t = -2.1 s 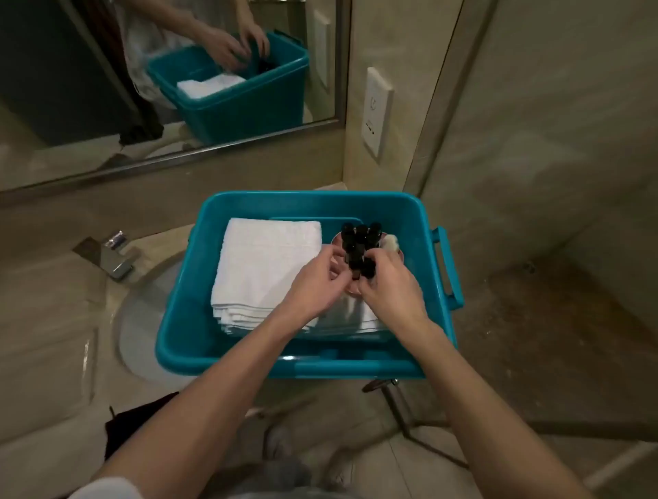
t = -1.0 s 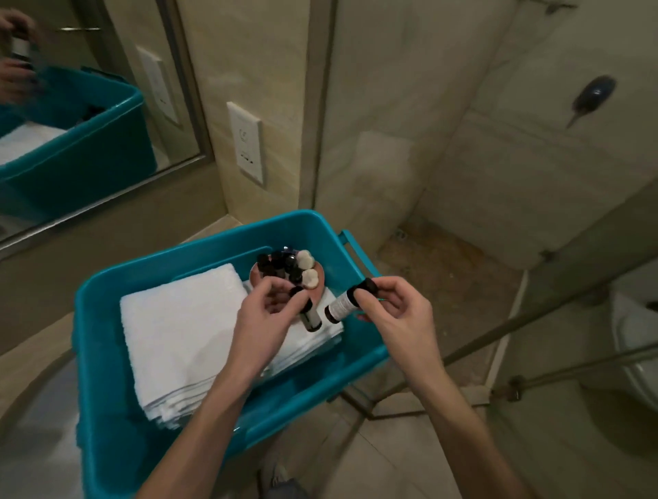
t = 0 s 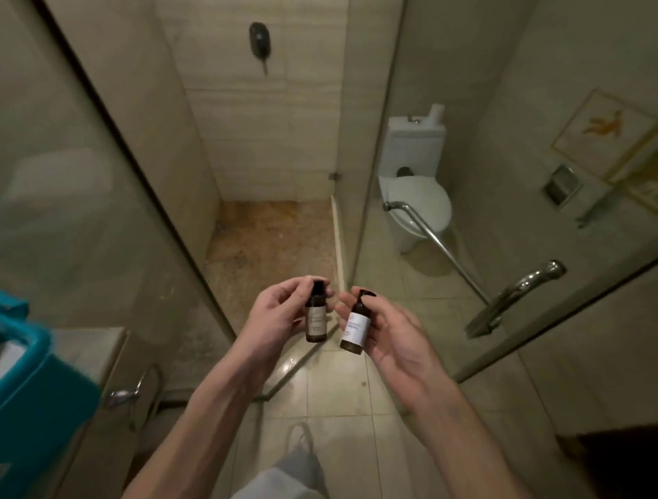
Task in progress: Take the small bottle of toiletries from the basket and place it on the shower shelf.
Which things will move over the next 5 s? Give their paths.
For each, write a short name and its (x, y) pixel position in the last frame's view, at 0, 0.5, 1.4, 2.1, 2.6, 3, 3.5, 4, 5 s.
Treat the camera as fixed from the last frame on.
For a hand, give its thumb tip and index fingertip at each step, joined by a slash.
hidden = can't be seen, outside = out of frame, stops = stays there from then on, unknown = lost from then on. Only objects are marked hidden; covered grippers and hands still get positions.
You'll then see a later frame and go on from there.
small dark bottle with beige label: (317, 313) (316, 161) (212, 78) (122, 23) outside outside outside stops
small dark bottle with white label: (357, 325) (357, 167) (235, 64) (150, 14) outside outside outside stops
left hand: (310, 278)/(329, 283) (313, 144)/(326, 152) (205, 71)/(212, 74) (118, 14)/(125, 16) outside outside outside outside outside
right hand: (361, 303)/(351, 296) (358, 157)/(350, 158) (227, 61)/(224, 64) (147, 9)/(147, 12) outside outside outside outside outside

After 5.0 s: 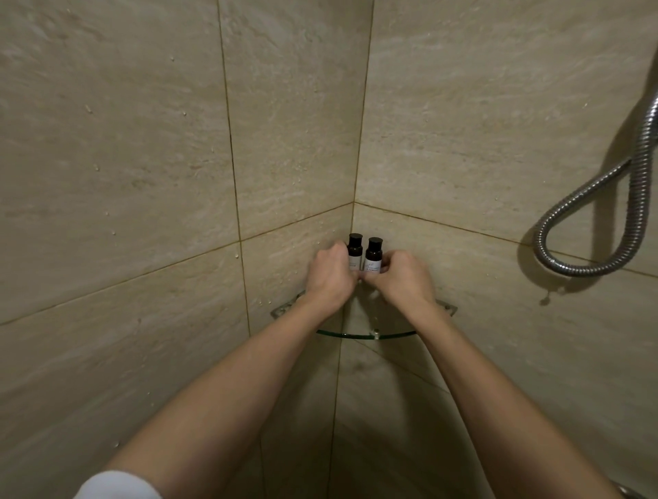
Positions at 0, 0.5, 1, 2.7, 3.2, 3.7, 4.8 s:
left hand: (359, 270)/(347, 256) (366, 275)/(348, 260) (364, 296)/(359, 277) outside unknown
right hand: (358, 272)/(372, 273) (367, 274)/(377, 276) (398, 287)/(390, 277) unknown

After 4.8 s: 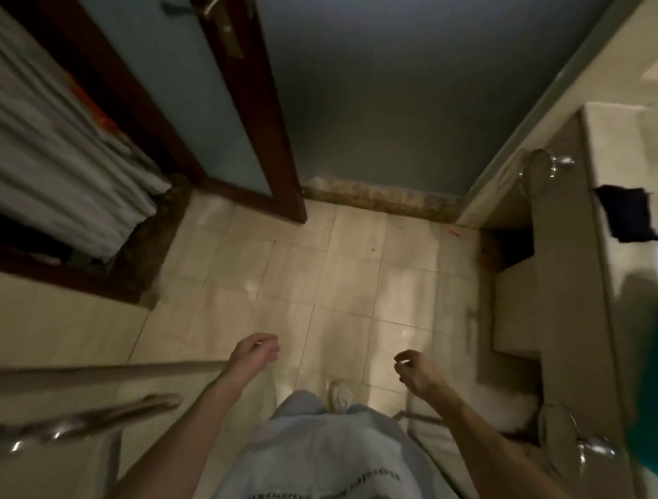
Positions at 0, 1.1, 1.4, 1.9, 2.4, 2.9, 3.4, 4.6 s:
left hand: (274, 344)/(279, 342) (436, 229)/(439, 233) outside outside outside outside outside unknown
right hand: (399, 368)/(397, 364) outside outside outside outside outside outside unknown

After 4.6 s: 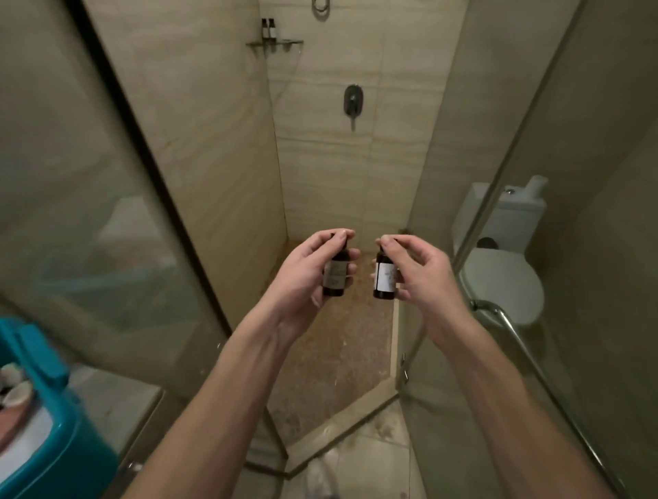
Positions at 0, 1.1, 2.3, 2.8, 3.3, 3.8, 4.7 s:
small dark bottle with beige label: (335, 269) (278, 138) (255, 28) (262, 31) stops
small dark bottle with white label: (385, 272) (310, 117) (275, 24) (277, 27) (273, 29) stops
left hand: (347, 237)/(357, 234) (284, 115)/(284, 118) (257, 14)/(258, 15) (263, 16)/(266, 18) (264, 21)/(265, 22) (266, 36)/(260, 27) (265, 36)/(260, 29)
right hand: (382, 237)/(376, 242) (303, 97)/(304, 104) (271, 13)/(273, 19) (270, 16)/(274, 21) (268, 22)/(270, 21) (273, 40)/(276, 34) (269, 37)/(273, 34)

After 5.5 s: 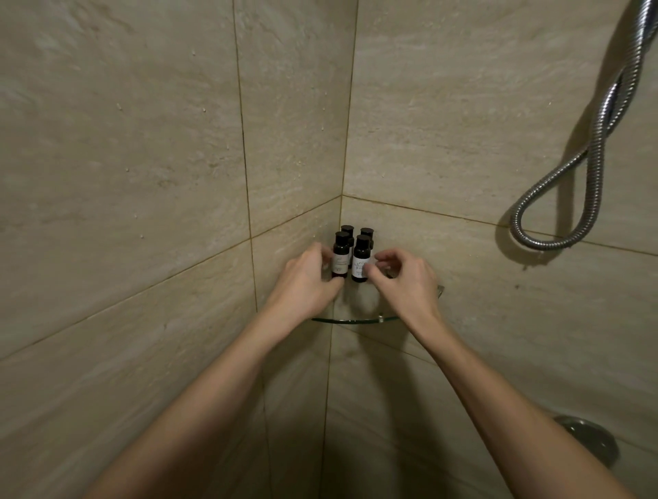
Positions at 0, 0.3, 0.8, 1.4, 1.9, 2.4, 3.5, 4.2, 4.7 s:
left hand: (342, 277)/(331, 252) (345, 323)/(350, 308) outside outside unknown
right hand: (367, 259)/(372, 257) (408, 317)/(404, 310) outside unknown

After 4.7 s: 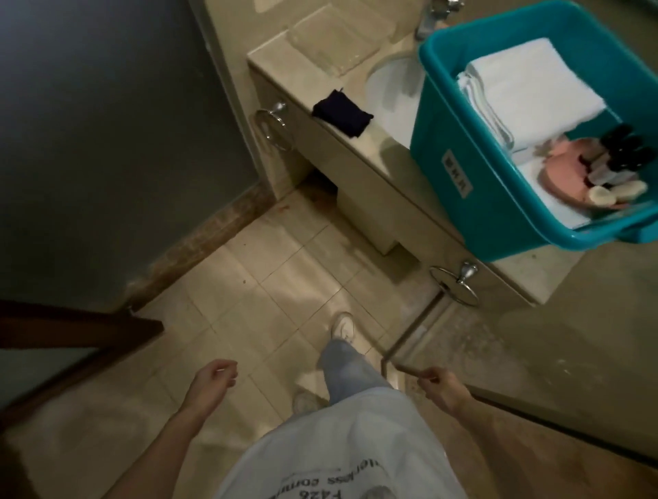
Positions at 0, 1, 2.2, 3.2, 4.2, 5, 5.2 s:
small dark bottle with beige label: (595, 152) (595, 152) (595, 149) (509, 59) (467, 372) hidden hidden
small dark bottle with white label: (604, 173) (604, 173) (608, 171) (532, 120) (394, 485) hidden hidden
left hand: (233, 369)/(238, 370) (380, 52)/(388, 44) (616, 136)/(630, 133) (540, 8)/(544, 26) (504, 402)/(501, 411) unknown
right hand: (417, 384)/(420, 384) (435, 47)/(436, 32) (620, 156)/(631, 159) (579, 78)/(582, 93) outside unknown

